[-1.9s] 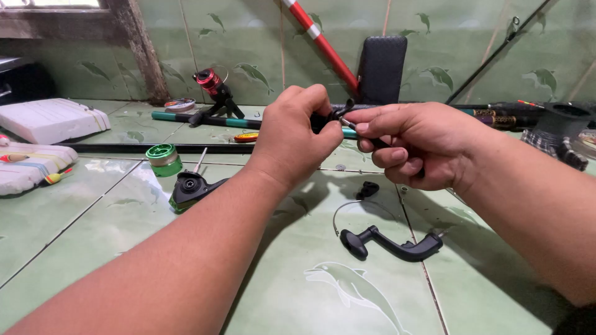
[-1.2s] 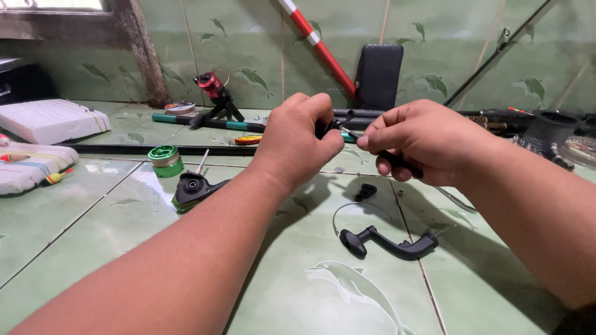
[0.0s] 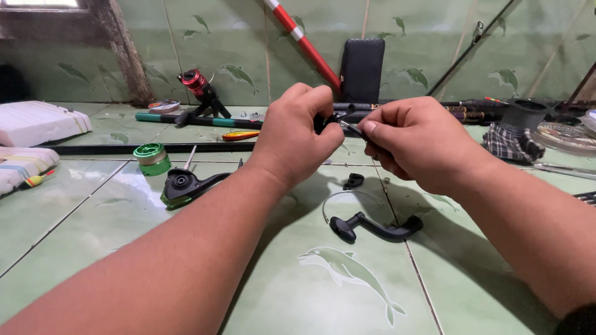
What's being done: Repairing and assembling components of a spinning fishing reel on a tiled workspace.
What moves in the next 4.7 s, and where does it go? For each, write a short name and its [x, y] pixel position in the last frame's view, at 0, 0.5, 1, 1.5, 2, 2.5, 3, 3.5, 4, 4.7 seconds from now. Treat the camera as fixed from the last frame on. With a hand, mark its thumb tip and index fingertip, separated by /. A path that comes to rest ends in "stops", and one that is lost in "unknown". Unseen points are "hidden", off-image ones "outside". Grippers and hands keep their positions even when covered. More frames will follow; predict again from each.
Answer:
black and green reel rotor: [324, 122] [326, 122] [326, 125] [327, 125] [327, 123] [330, 121] [341, 134] [349, 139] [347, 145] [343, 150]
small black screwdriver: [371, 140] [373, 142] [372, 144] [375, 147] [353, 130] [380, 153] [394, 111] [395, 114] [392, 118] [405, 134]
left hand: [333, 126]/[323, 121] [332, 125]/[323, 123] [334, 128]/[327, 127] [336, 129]/[326, 125] [335, 129]/[322, 120] [339, 124]/[329, 119] [359, 142]/[341, 135] [362, 152]/[350, 144] [365, 161]/[371, 150] [362, 118]/[370, 130]
right hand: [368, 127]/[363, 137] [365, 122]/[364, 141] [363, 126]/[364, 141] [363, 130]/[374, 148] [351, 137]/[368, 149] [355, 124]/[358, 142] [366, 128]/[363, 124] [367, 128]/[367, 126] [369, 129]/[365, 133] [374, 115]/[391, 136]

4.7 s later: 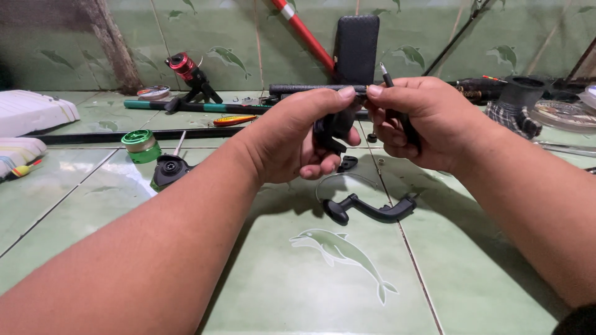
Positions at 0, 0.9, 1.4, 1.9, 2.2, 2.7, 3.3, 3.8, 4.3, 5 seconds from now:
black and green reel rotor: [335, 128] [333, 113] [336, 117] [343, 124] [333, 115] [335, 114] [336, 106] [341, 101] [338, 101] [323, 116]
small black screwdriver: [400, 110] [399, 82] [395, 84] [395, 81] [398, 77] [407, 88] [414, 88] [408, 72] [414, 73] [365, 109]
left hand: [353, 92]/[363, 107] [339, 71]/[354, 109] [339, 80]/[343, 111] [353, 87]/[356, 112] [338, 78]/[338, 105] [345, 74]/[346, 100] [354, 93]/[348, 95] [366, 116]/[344, 97] [358, 115]/[339, 95] [321, 135]/[324, 112]
right hand: [367, 91]/[386, 113] [369, 91]/[366, 98] [366, 97]/[364, 103] [362, 91]/[361, 99] [366, 91]/[361, 94] [376, 81]/[384, 97] [385, 64]/[373, 78] [374, 86]/[383, 98] [379, 87]/[382, 85] [374, 118]/[366, 114]

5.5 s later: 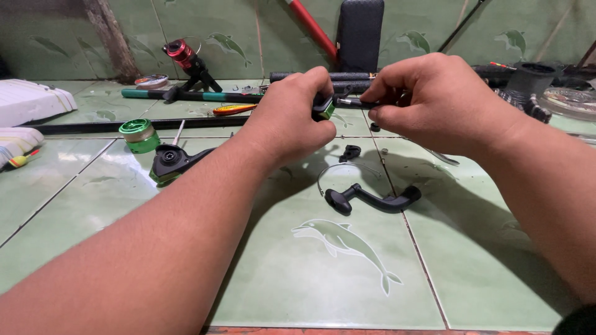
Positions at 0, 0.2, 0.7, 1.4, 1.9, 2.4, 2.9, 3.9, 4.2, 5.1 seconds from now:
black and green reel rotor: [323, 106] [324, 108] [326, 106] [323, 101] [323, 99] [322, 102] [320, 103] [311, 75] [310, 92] [293, 93]
small black screwdriver: [368, 104] [370, 107] [355, 108] [354, 107] [355, 107] [352, 107] [350, 108] [377, 125] [378, 138] [401, 137]
left hand: [323, 126]/[326, 101] [320, 128]/[324, 106] [316, 124]/[323, 103] [333, 107]/[320, 102] [333, 103]/[322, 98] [335, 106]/[322, 100] [333, 109]/[324, 100] [315, 77]/[315, 78] [299, 63]/[312, 71] [294, 74]/[290, 84]
right hand: [376, 113]/[366, 109] [375, 118]/[367, 106] [356, 103]/[357, 119] [354, 115]/[370, 127] [357, 117]/[360, 120] [366, 109]/[368, 119] [363, 114]/[359, 122] [385, 125]/[383, 124] [382, 135]/[383, 132] [395, 108]/[391, 103]

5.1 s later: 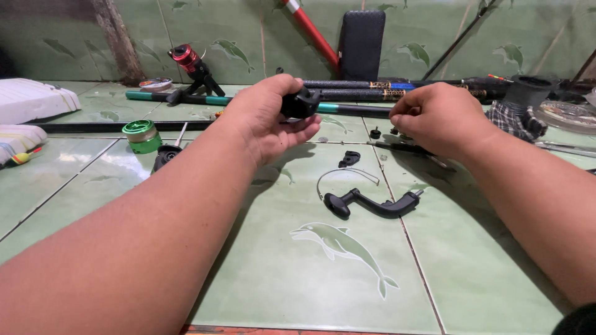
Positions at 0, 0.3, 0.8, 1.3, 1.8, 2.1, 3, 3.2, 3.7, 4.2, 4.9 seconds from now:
black and green reel rotor: [299, 102] [287, 93] [285, 94] [319, 121] [315, 114] [316, 110] [295, 99] [296, 102] [294, 100] [292, 96] [317, 111]
black plastic bail arm piece: [351, 157] [351, 157] [356, 159] [362, 160] [366, 161] stops
tiny silver line roller: [384, 157] [384, 157] [384, 157] [384, 157] [384, 157] [384, 157] [384, 157] [383, 158] [382, 159] [381, 160] [373, 106]
left hand: [300, 84]/[296, 93] [276, 69]/[275, 82] [291, 65]/[292, 84] [335, 147]/[325, 95] [328, 136]/[327, 94] [328, 123]/[330, 74] [299, 73]/[310, 93] [298, 70]/[304, 96] [287, 79]/[291, 86] [280, 77]/[289, 80] [315, 90]/[337, 89]
right hand: [397, 119]/[393, 115] [371, 140]/[359, 132] [361, 164]/[352, 155] [367, 150]/[366, 153] [360, 165]/[358, 164] [380, 140]/[378, 142] [382, 142]/[380, 136] [371, 155]/[376, 159] [381, 161]/[381, 164] [384, 166]/[382, 161] [374, 110]/[375, 110]

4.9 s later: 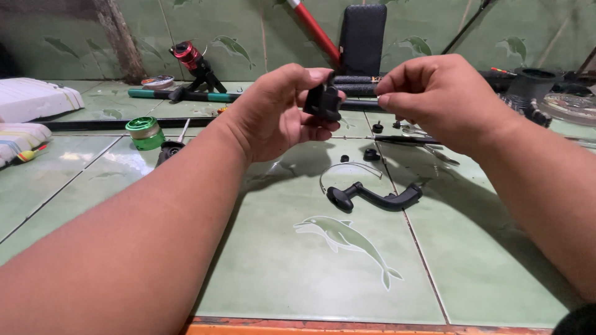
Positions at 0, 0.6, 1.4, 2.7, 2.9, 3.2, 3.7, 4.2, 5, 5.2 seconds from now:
black and green reel rotor: [322, 100] [306, 80] [305, 92] [312, 137] stops
tiny silver line roller: [378, 96] [410, 90] hidden hidden hidden hidden hidden hidden [362, 77] [362, 83]
small black roller cap: [397, 125] [397, 125] [397, 125] [386, 95] [365, 94] [359, 95] [359, 91] [360, 87] [366, 79] [366, 84]
left hand: [320, 79]/[342, 79] [296, 65]/[316, 55] [316, 115]/[327, 96] [348, 107]/[349, 89] [356, 108]/[354, 86] [357, 107]/[350, 92] [356, 102]/[350, 103] [356, 100]/[351, 96] [367, 85]/[357, 87] [362, 94]/[352, 95]
right hand: [379, 100]/[381, 100] [424, 96]/[408, 95] [448, 91]/[431, 96] [391, 103]/[388, 98] [372, 98]/[366, 96] [366, 99]/[358, 96] [361, 95]/[355, 96] [363, 88]/[359, 89] [371, 80]/[363, 95] [368, 87]/[364, 96]

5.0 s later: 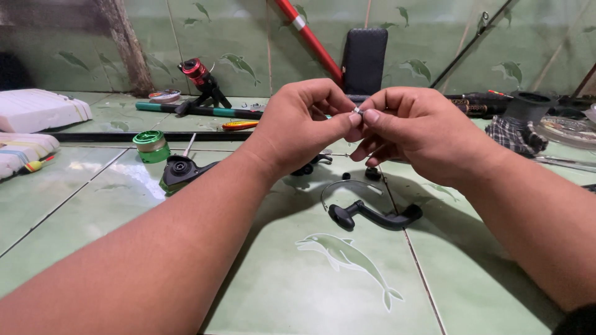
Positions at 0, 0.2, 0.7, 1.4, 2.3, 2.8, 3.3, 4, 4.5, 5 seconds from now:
tiny silver line roller: [357, 111] [356, 116] [359, 120] [360, 117] [354, 120] [354, 122] [355, 123] [357, 124] [358, 114] [361, 114]
small black roller cap: [360, 114] [360, 117] hidden hidden [359, 117] [358, 120] [357, 125] [359, 126] [361, 115] [364, 114]
left hand: [361, 120]/[352, 121] [356, 126]/[347, 127] [355, 126]/[351, 133] [354, 122]/[354, 133] [342, 124]/[354, 119] [348, 124]/[355, 100] [340, 126]/[354, 107] [344, 127]/[355, 106] [353, 116]/[353, 94] [302, 106]/[313, 99]
right hand: [365, 113]/[357, 126] [362, 119]/[359, 127] [364, 125]/[359, 130] [360, 122]/[360, 122] [359, 123]/[358, 117] [358, 128]/[359, 120] [358, 132]/[359, 129] [363, 134]/[360, 128] [356, 121]/[356, 112] [360, 120]/[360, 111]

